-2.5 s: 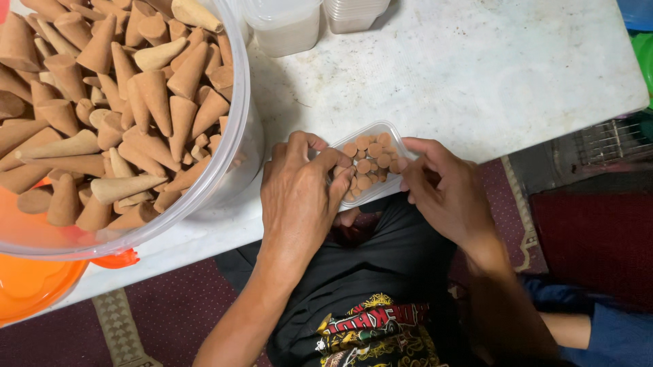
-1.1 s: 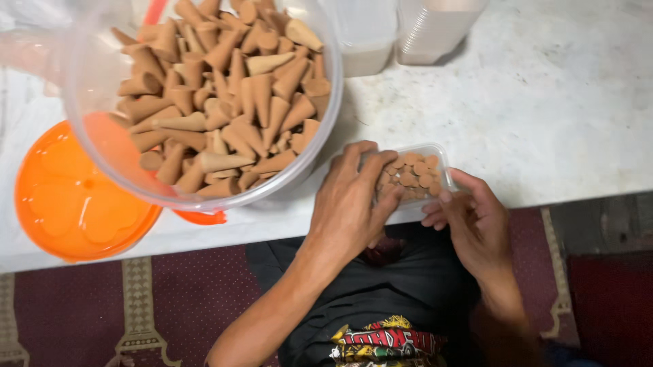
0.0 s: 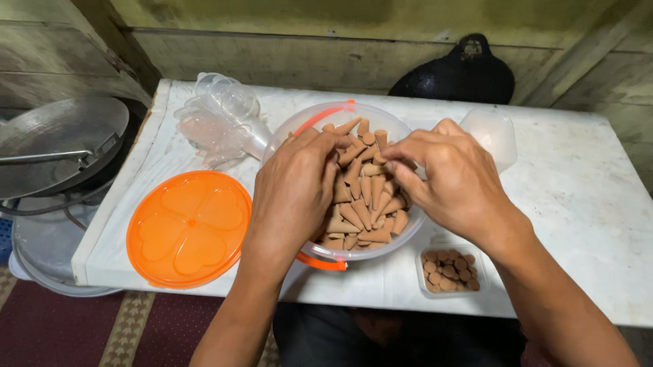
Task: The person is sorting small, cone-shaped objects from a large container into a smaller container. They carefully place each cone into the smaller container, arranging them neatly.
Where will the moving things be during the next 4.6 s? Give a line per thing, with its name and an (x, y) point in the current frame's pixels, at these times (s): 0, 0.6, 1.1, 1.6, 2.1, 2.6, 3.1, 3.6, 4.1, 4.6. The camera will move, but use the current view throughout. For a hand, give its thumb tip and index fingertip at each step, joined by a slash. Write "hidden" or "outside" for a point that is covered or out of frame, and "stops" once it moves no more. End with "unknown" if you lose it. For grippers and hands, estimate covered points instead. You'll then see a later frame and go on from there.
brown incense cone: hidden hidden (372, 183) (441, 239) (490, 278) (488, 278) (476, 277) (476, 278) (467, 276) (464, 276)
left hand: (329, 159)/(349, 146) (276, 180)/(291, 160) (357, 199)/(350, 164) (512, 256)/(521, 242) (449, 279)/(453, 241) (454, 280)/(432, 252) (447, 275)/(442, 240) (448, 266)/(448, 243) (444, 262)/(439, 254) (444, 260)/(439, 255)
right hand: (392, 166)/(384, 153) (334, 178)/(328, 186) (391, 183)/(386, 166) (506, 267)/(526, 222) (487, 281)/(493, 272) (491, 282)/(498, 269) (468, 283)/(478, 268) (476, 283)/(482, 273) (463, 281)/(474, 275) (459, 280)/(473, 276)

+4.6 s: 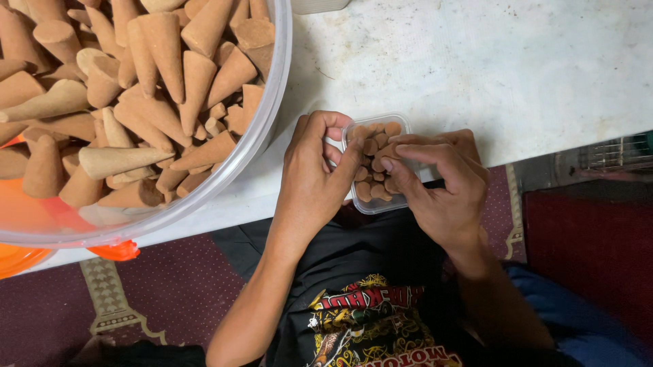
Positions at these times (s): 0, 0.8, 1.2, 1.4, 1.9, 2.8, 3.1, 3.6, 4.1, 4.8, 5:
brown incense cone: (389, 152) (391, 150) (415, 148) (415, 163) (405, 148) (394, 152) (422, 139) (412, 143) (412, 143) hidden hidden
left hand: (357, 138)/(352, 129) (357, 139)/(352, 130) (338, 151)/(337, 114) (326, 180)/(323, 130) (359, 157)/(344, 109) (364, 171)/(333, 134) (360, 144)/(369, 141) (381, 150)/(380, 145) (367, 146)/(361, 155) (356, 170)/(361, 161) (369, 165)/(359, 163)
right hand: (383, 158)/(400, 151) (390, 158)/(401, 153) (412, 154)/(428, 141) (417, 172)/(428, 155) (403, 158)/(415, 139) (396, 158)/(397, 149) (424, 144)/(439, 137) (418, 153)/(422, 143) (415, 148)/(426, 140) (386, 158)/(381, 157) (387, 162)/(383, 155)

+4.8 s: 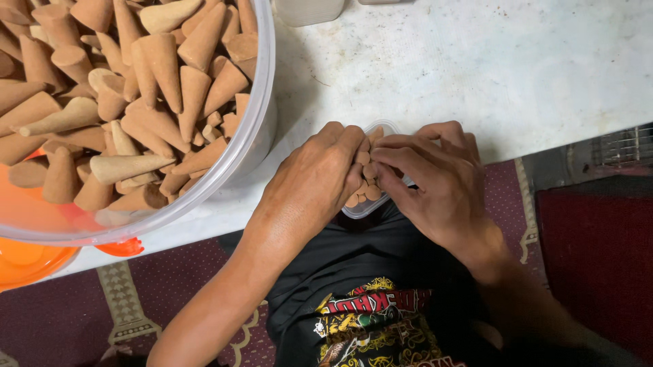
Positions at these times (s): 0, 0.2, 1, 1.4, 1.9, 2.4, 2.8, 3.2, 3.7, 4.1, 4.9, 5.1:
small clear plastic container of cones: (367, 171) (365, 171) (363, 171) (361, 170) (364, 166) (365, 167) (367, 166) (362, 175) (360, 179) (347, 178) (353, 166) (354, 167)
left hand: (351, 170)/(356, 161) (362, 164)/(354, 163) (339, 161)/(353, 136) (339, 162)/(354, 135) (354, 148)/(356, 138) (344, 149)/(354, 137) (357, 144)/(356, 141) (347, 171)/(352, 130) (335, 167)/(354, 159) (322, 162)/(335, 149) (344, 161)/(336, 134) (347, 164)/(338, 136)
right hand: (380, 157)/(375, 157) (381, 161)/(376, 154) (378, 168)/(358, 153) (386, 165)/(357, 137) (379, 160)/(366, 146) (378, 163)/(377, 153) (383, 159)/(374, 149) (380, 156)/(370, 140) (377, 172)/(361, 151) (357, 166)/(352, 150) (353, 150)/(354, 110) (349, 154)/(348, 109)

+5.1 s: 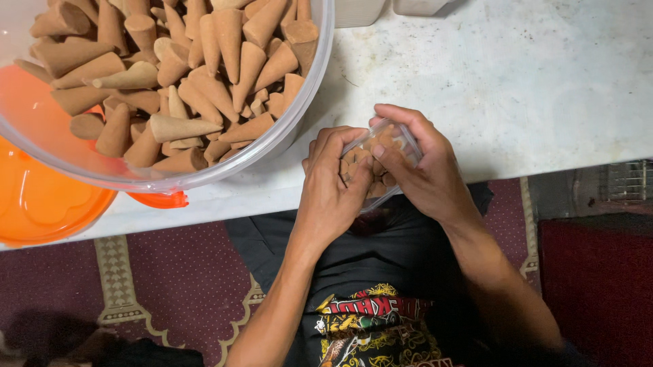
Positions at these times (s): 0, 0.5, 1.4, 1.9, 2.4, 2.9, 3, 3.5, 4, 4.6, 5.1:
small clear plastic container of cones: (377, 163) (386, 156) (402, 134) (403, 126) (407, 137) (400, 137) (399, 136) (397, 133) (400, 141) (413, 136) (413, 136)
left hand: (370, 160)/(365, 133) (382, 142)/(377, 105) (407, 167)/(386, 94) (399, 163)/(395, 98) (405, 174)/(399, 103) (408, 186)/(386, 89) (406, 181)/(373, 84) (374, 150)/(369, 138) (407, 183)/(399, 118) (362, 142)/(378, 112) (405, 162)/(390, 109)
right hand: (373, 151)/(377, 108) (390, 138)/(394, 100) (474, 107)/(443, 84) (489, 112)/(470, 105) (449, 151)/(426, 132) (424, 137)/(414, 112) (429, 134)/(423, 114) (404, 130)/(391, 122) (416, 131)/(409, 126) (468, 114)/(465, 104) (446, 124)/(434, 116)

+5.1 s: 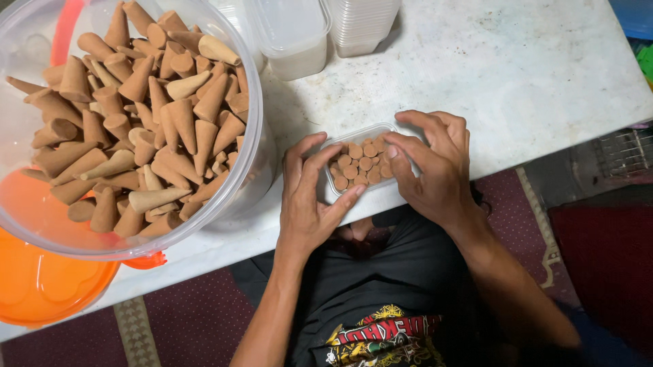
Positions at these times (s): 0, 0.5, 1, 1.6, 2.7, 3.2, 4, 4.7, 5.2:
small clear plastic container of cones: (363, 163) (369, 160) (396, 147) (396, 147) (396, 147) (396, 147) (392, 153) (383, 161) (395, 148)
left hand: (364, 186)/(338, 143) (380, 195)/(350, 132) (338, 144)/(357, 159) (362, 147)/(352, 110) (342, 151)/(336, 121) (385, 165)/(366, 121) (396, 181)/(393, 148) (377, 196)/(376, 157) (396, 183)/(386, 121)
right hand: (394, 145)/(384, 140) (408, 125)/(400, 120) (478, 107)/(460, 94) (404, 150)/(392, 143) (535, 79)/(499, 65) (435, 140)/(422, 135) (407, 164)/(393, 139) (396, 174)/(383, 155) (418, 131)/(420, 95)

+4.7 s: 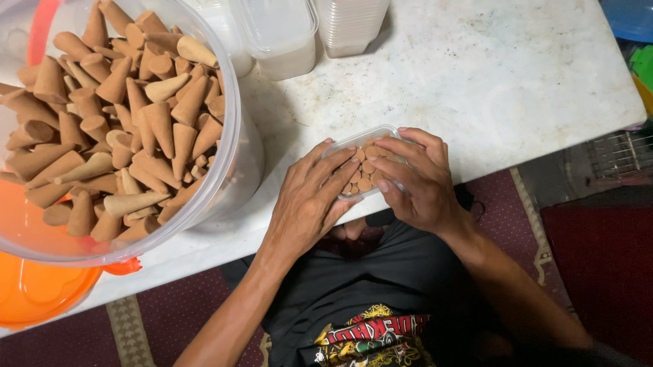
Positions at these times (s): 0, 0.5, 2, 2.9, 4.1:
small clear plastic container of cones: (367, 165) (379, 152) (410, 161) (395, 149) (374, 181)
left hand: (362, 200)/(360, 161) (379, 188)/(369, 126) (410, 155)/(396, 134) (402, 162)/(382, 122) (388, 198)/(358, 170)
right hand: (381, 178)/(369, 159) (403, 136)/(406, 99) (444, 134)/(428, 120) (446, 126)/(438, 110) (391, 175)/(380, 157)

